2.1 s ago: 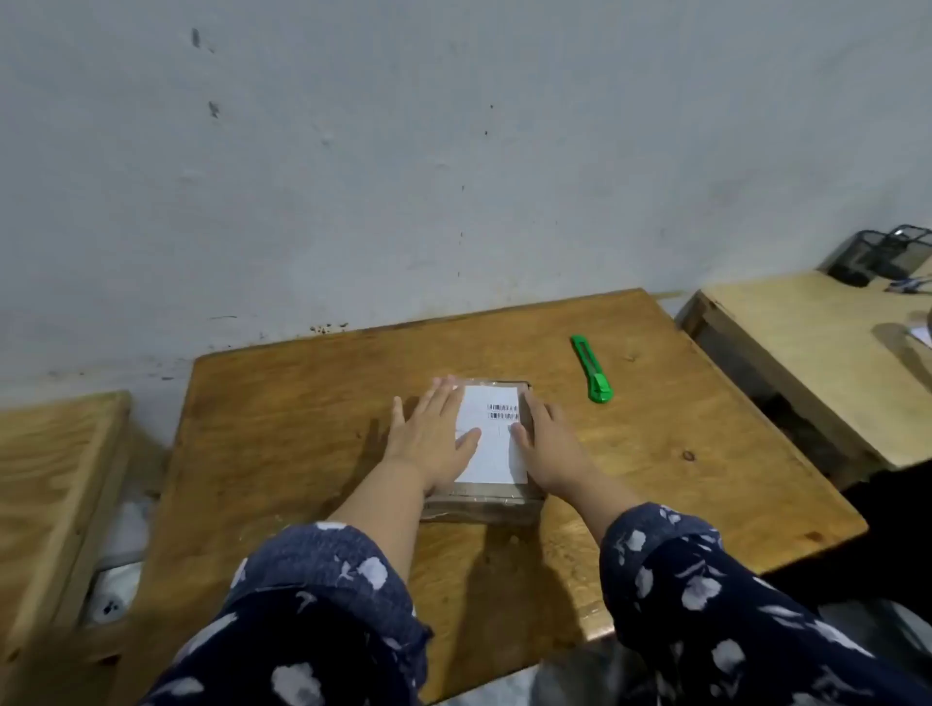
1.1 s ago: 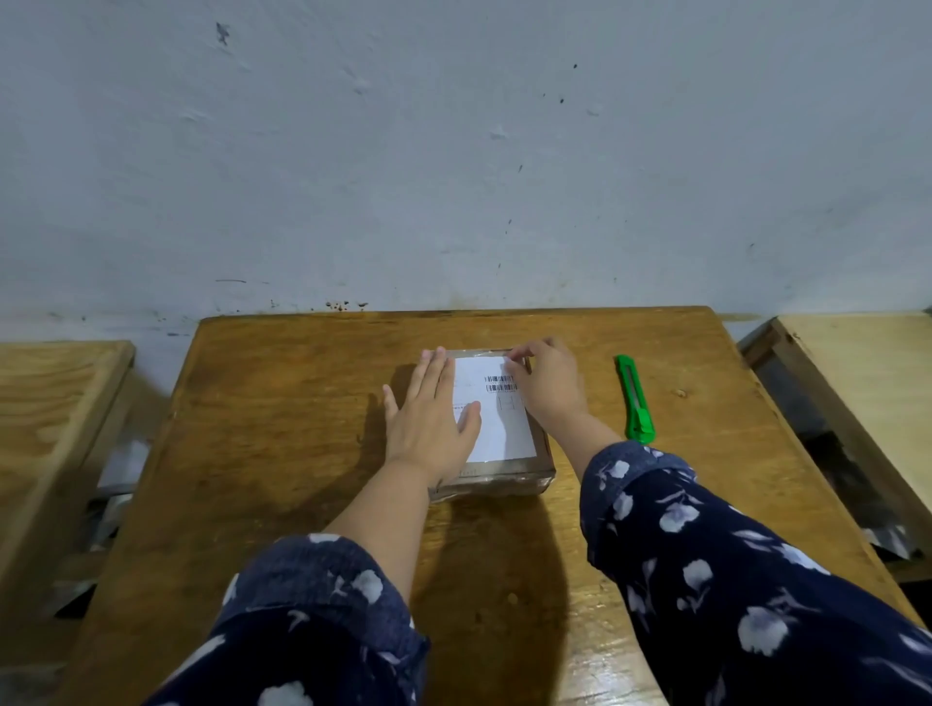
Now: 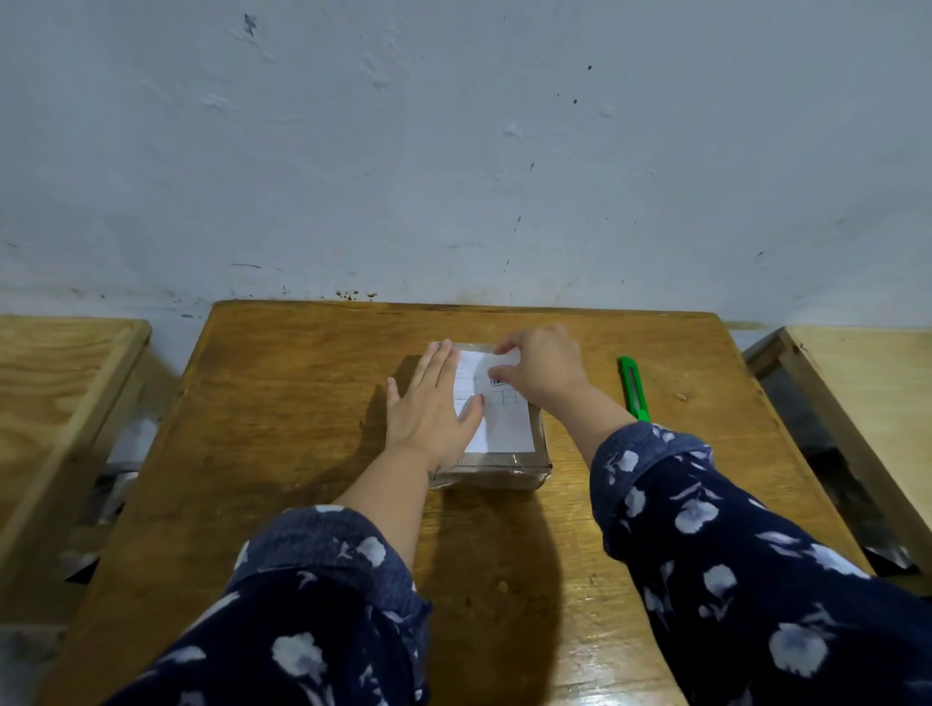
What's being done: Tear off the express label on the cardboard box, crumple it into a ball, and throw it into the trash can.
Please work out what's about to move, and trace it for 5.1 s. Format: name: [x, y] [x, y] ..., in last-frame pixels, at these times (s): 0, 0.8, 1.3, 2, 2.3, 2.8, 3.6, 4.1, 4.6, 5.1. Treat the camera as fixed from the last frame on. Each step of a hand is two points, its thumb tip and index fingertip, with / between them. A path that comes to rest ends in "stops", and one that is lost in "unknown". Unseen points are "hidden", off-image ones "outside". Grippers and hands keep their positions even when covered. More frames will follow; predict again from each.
white paper shipping label: [492, 402] [488, 407] [495, 405] [500, 419] [504, 414] [551, 392] [841, 699] outside outside outside
left hand: [478, 388]/[452, 340] [499, 477]/[437, 369] [501, 480]/[444, 369] [497, 471]/[443, 372] [495, 474]/[443, 374] [525, 392]/[535, 358] [836, 610]/[818, 606] outside/[733, 667] outside outside
right hand: [491, 360]/[498, 348] [483, 350]/[481, 359] [509, 347]/[506, 357] [511, 396]/[507, 375] [524, 367]/[530, 381] [574, 360]/[573, 378] [828, 625]/[854, 650] outside outside outside

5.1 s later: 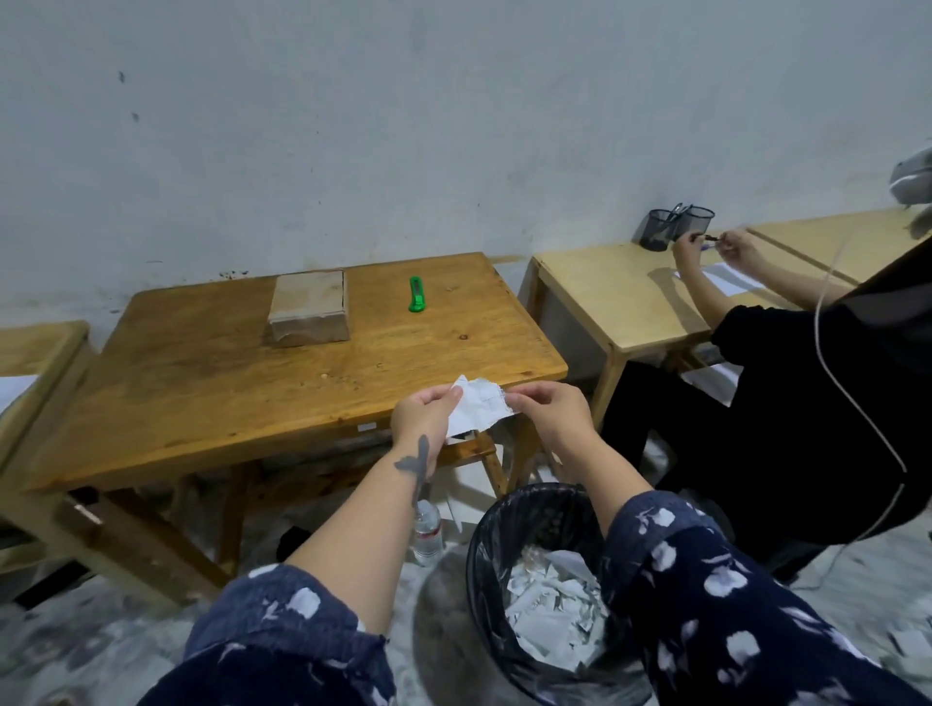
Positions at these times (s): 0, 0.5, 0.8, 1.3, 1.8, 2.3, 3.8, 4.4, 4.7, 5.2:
white paper shipping label: [478, 405] [549, 380] [566, 389] [579, 391] [578, 375] [577, 396] [612, 426] [618, 512] [603, 529] hidden
left hand: [457, 385]/[457, 385] [533, 365]/[533, 363] [549, 372]/[552, 373] [558, 373]/[557, 363] [582, 372]/[548, 356] [573, 391]/[573, 390] [601, 405]/[604, 411] [607, 511]/[579, 484] [585, 546]/[575, 537] [511, 442]/[516, 439]
right hand: [507, 393]/[504, 393] [561, 365]/[558, 360] [574, 379]/[588, 393] [586, 379]/[594, 396] [589, 370]/[590, 380] [583, 388]/[580, 360] [615, 409]/[612, 410] [621, 495]/[618, 494] [616, 530]/[608, 528] [544, 428]/[538, 434]

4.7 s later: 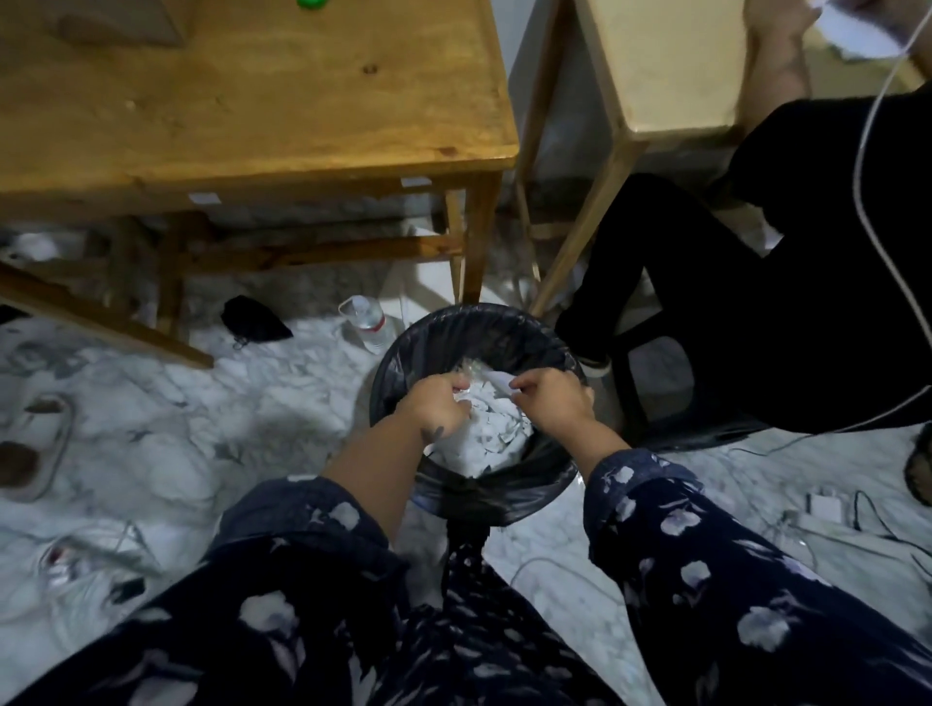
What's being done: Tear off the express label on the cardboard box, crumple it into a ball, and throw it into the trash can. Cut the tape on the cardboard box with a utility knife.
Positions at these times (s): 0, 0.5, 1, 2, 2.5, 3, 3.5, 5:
brown cardboard box: [116, 17] [116, 17] [116, 17] outside outside [76, 40] [91, 53] [109, 55]
green utility knife: [312, 3] [312, 3] [312, 3] outside outside outside outside outside
left hand: [469, 398]/[468, 383] [380, 259]/[397, 254] [137, 44]/[162, 47] outside outside outside outside outside
right hand: [514, 388]/[509, 382] [432, 246]/[427, 253] [222, 38]/[227, 52] outside outside outside outside outside

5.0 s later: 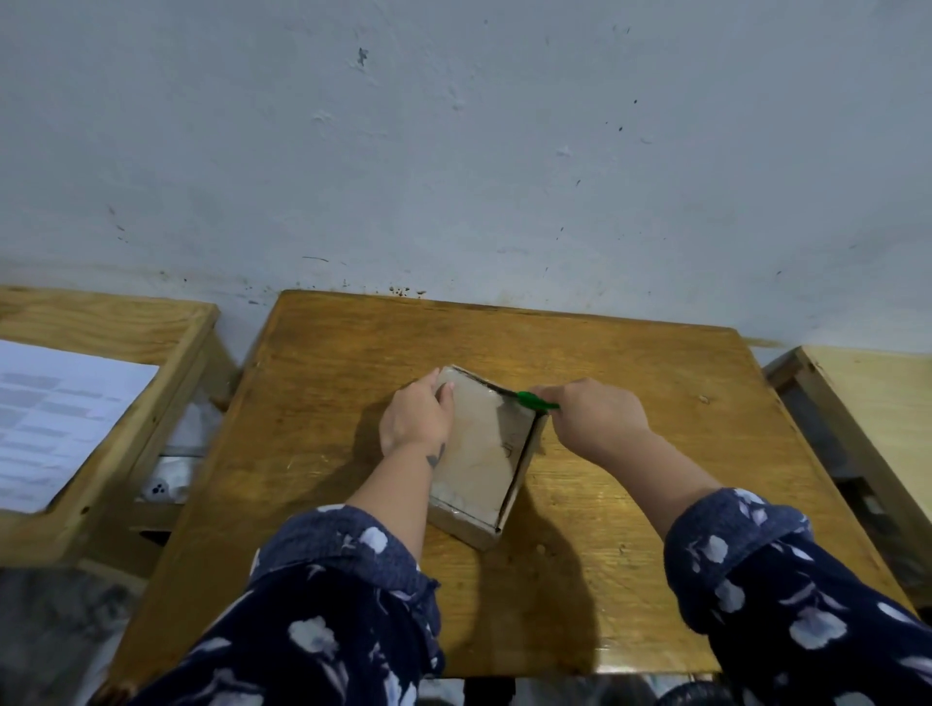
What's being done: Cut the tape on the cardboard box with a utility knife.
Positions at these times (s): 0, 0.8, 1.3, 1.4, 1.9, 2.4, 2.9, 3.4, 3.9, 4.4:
brown cardboard box: [478, 454] [492, 420] [491, 423] [487, 422] [485, 421] [485, 421] [484, 421] [495, 406] stops
green utility knife: [545, 403] [551, 389] [538, 427] [523, 454] [504, 463] [508, 444] [511, 445] [534, 436] [538, 431] [556, 430]
left hand: [445, 376]/[434, 361] [455, 356]/[449, 341] [475, 478]/[458, 386] [465, 476]/[453, 384] [461, 472]/[453, 382] [461, 475]/[453, 383] [459, 474]/[452, 382] [473, 462]/[467, 373] [477, 459]/[479, 374] [475, 460]/[478, 374]
right hand: [565, 398]/[529, 377] [550, 395]/[546, 363] [541, 430]/[526, 397] [521, 455]/[500, 422] [498, 459]/[477, 432] [492, 435]/[453, 412] [504, 446]/[468, 412] [539, 433]/[495, 403] [538, 420]/[497, 401] [553, 424]/[504, 400]

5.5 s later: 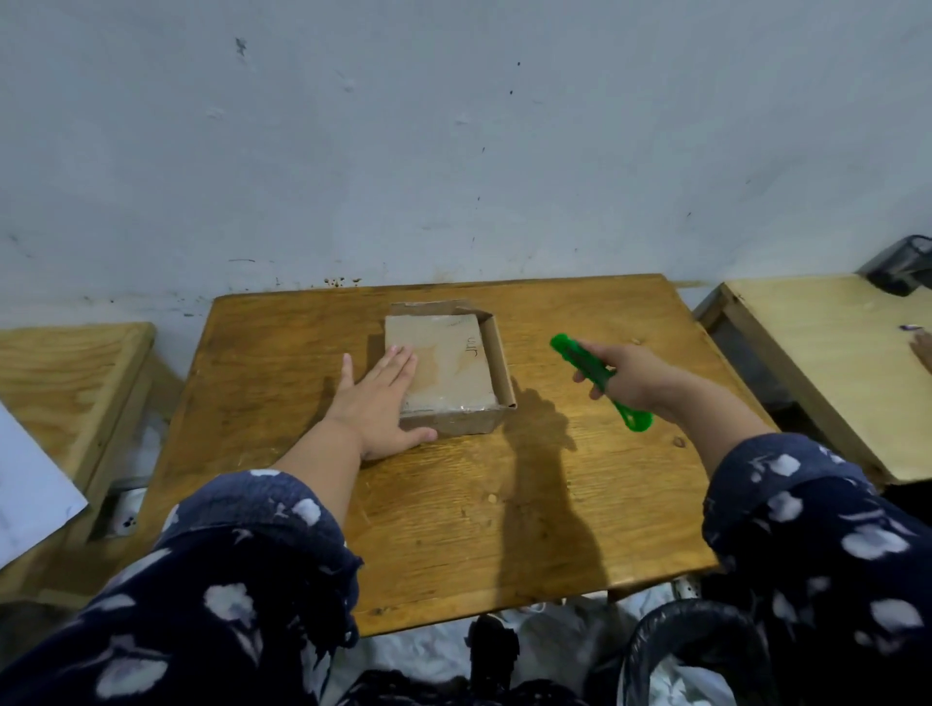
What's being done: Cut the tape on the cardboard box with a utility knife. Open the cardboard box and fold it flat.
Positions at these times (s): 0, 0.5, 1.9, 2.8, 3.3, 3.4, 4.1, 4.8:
brown cardboard box: [446, 370] [447, 367] [424, 373] [435, 374] [432, 375] [435, 380] [442, 415] [445, 403]
green utility knife: [600, 380] [613, 358] [603, 355] stops
left hand: [439, 423]/[415, 348] [477, 361]/[447, 322] [446, 363]/[417, 324] [446, 363]/[419, 323] [455, 376]/[425, 323] [453, 379]/[430, 322] [423, 410]/[364, 344] [411, 412]/[366, 340]
right hand: [605, 387]/[570, 340] [602, 351]/[617, 338] [469, 384]/[503, 370] [511, 368]/[537, 334] [496, 329]/[497, 334] [509, 341]/[510, 344] [516, 409]/[526, 371] [505, 317]/[498, 272]

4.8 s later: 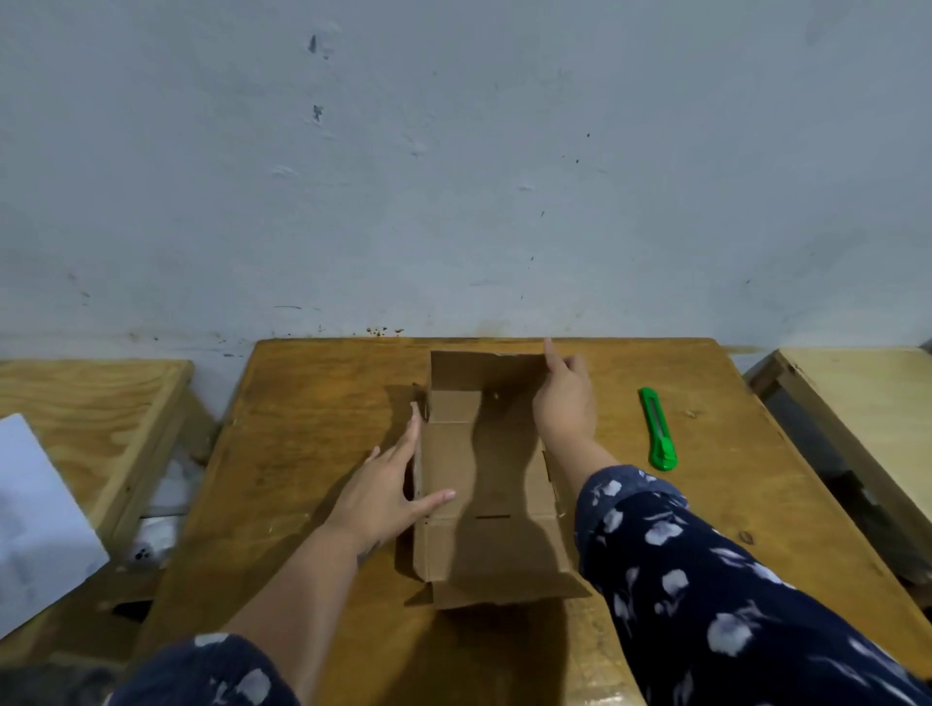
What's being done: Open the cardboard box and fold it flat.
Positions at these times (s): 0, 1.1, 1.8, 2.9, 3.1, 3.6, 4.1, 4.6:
brown cardboard box: [492, 477] [496, 445] [493, 471] [478, 488] [482, 488] [484, 456] [482, 454] [487, 470]
left hand: [458, 487]/[414, 404] [443, 470]/[381, 421] [365, 473]/[340, 434] [465, 482]/[405, 418] [465, 483]/[403, 421] [464, 462]/[398, 405] [441, 400]/[375, 371] [434, 360]/[436, 340]
right hand: [559, 386]/[553, 337] [492, 431]/[489, 379] [472, 492]/[479, 451] [543, 386]/[559, 372] [554, 371]/[564, 366] [562, 337]/[573, 314] [585, 378]/[596, 355] [577, 377]/[589, 346]

